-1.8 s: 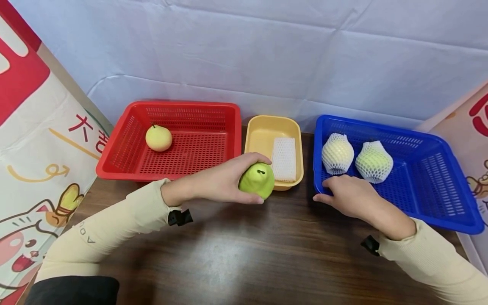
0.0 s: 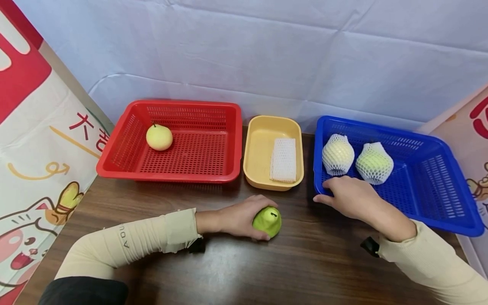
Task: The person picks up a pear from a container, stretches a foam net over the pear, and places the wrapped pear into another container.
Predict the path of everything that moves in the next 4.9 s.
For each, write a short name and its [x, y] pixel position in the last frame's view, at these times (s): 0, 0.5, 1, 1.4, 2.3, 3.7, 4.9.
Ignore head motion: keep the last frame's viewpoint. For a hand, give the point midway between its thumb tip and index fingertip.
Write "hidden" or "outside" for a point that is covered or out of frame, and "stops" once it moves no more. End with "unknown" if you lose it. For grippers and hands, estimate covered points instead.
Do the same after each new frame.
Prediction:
left hand: [279, 222] [279, 222] [280, 219] [279, 212] [266, 187] [237, 178] [236, 179]
right hand: [325, 199] [324, 198] [324, 199] [324, 199] [323, 197] [318, 174] [286, 168]

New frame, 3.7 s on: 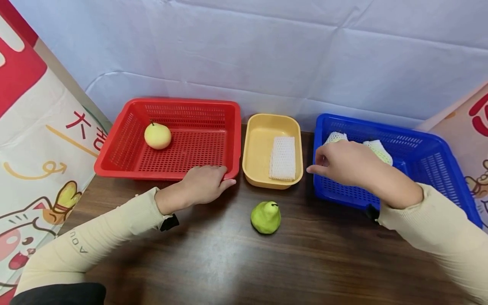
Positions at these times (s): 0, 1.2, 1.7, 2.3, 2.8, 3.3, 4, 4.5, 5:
white foam net: [283, 158] [283, 158] [286, 151] [284, 153] [282, 154] [281, 146] [284, 132] [283, 140] [268, 149]
left hand: [237, 177] [235, 178] [236, 180] [235, 180] [236, 179] [235, 179] [237, 174] [241, 155] [260, 153]
right hand: [317, 172] [285, 166] [286, 173] [292, 164] [290, 160] [293, 151] [299, 141] [303, 148] [295, 161]

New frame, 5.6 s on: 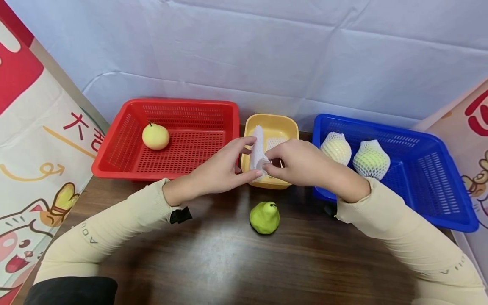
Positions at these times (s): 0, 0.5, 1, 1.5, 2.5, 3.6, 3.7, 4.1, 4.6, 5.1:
white foam net: [258, 152] [262, 155] [263, 150] [270, 156] [273, 196] [272, 209] [271, 209] [269, 209] stops
left hand: [263, 156] [254, 156] [245, 157] [254, 169] [261, 207] [258, 221] [259, 222] [265, 213] stops
right hand: [277, 169] [280, 172] [292, 173] [292, 176] [293, 204] [289, 216] [290, 215] [284, 219] [279, 214] [278, 218]

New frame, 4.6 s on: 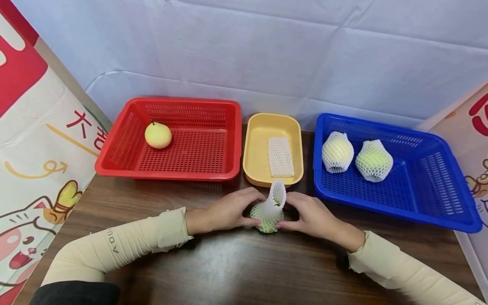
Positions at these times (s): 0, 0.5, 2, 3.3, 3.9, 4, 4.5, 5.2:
white foam net: [270, 209] [269, 212] [268, 216] [268, 218] [267, 219] [267, 219] [266, 217] [267, 222]

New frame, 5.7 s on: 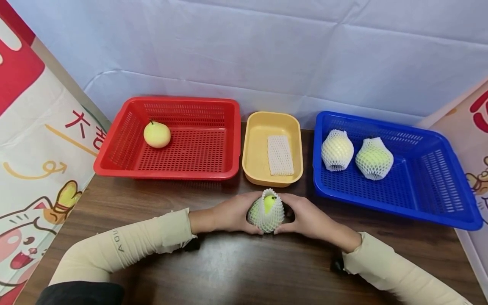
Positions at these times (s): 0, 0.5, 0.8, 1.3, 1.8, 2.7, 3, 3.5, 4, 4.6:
green pear: [267, 213] [269, 198] [270, 192] [272, 191] [272, 193] [273, 195] [274, 195] [279, 194] [295, 184] [331, 158]
white foam net: [267, 213] [269, 198] [270, 193] [272, 192] [272, 194] [273, 196] [274, 196] [279, 194] [295, 184] [331, 158]
left hand: [272, 212] [271, 204] [272, 200] [274, 194] [274, 195] [272, 197] [270, 191] [262, 188] [242, 168] [236, 174]
right hand: [277, 215] [279, 202] [281, 195] [283, 190] [282, 193] [281, 192] [282, 191] [289, 190] [304, 179] [342, 152]

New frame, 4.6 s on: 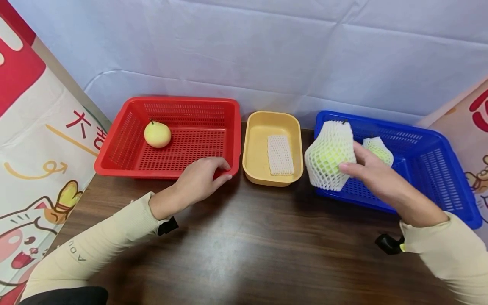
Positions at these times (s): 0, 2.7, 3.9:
green pear: [331, 158] [409, 166] [410, 166]
white foam net: [331, 157] [408, 166] [410, 167]
right hand: [342, 152] [413, 162] [409, 148]

